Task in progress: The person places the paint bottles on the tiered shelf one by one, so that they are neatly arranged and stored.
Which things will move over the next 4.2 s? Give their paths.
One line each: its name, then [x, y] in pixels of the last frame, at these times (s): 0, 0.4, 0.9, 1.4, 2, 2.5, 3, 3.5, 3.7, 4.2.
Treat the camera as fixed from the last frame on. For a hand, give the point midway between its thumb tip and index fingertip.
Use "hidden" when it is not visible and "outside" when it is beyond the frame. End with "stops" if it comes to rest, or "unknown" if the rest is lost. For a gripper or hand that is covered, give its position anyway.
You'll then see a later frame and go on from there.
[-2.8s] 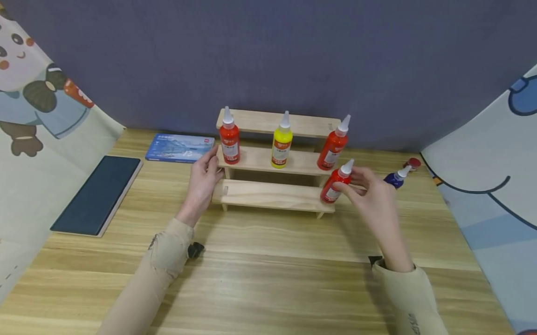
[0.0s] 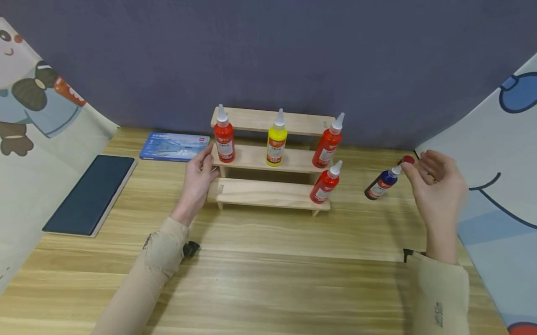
dark blue paint bottle: [383, 183] [383, 183] [383, 183] [383, 183] [388, 176] [376, 182] [356, 189] [327, 192] [318, 191] hidden
right hand: [420, 156] [405, 166] [388, 177] [390, 178] [396, 169] [385, 174] [363, 181] [332, 187] [321, 187] unknown

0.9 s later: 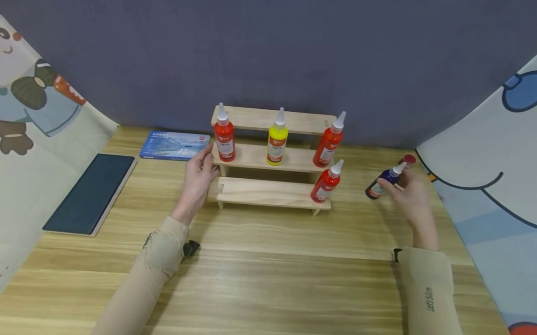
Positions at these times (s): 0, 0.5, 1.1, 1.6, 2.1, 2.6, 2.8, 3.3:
dark blue paint bottle: [384, 182] [384, 182] [389, 175] [378, 181] [357, 188] [328, 192] [319, 191] hidden
right hand: [389, 176] [391, 177] [398, 168] [386, 174] [364, 181] [333, 186] [322, 187] unknown

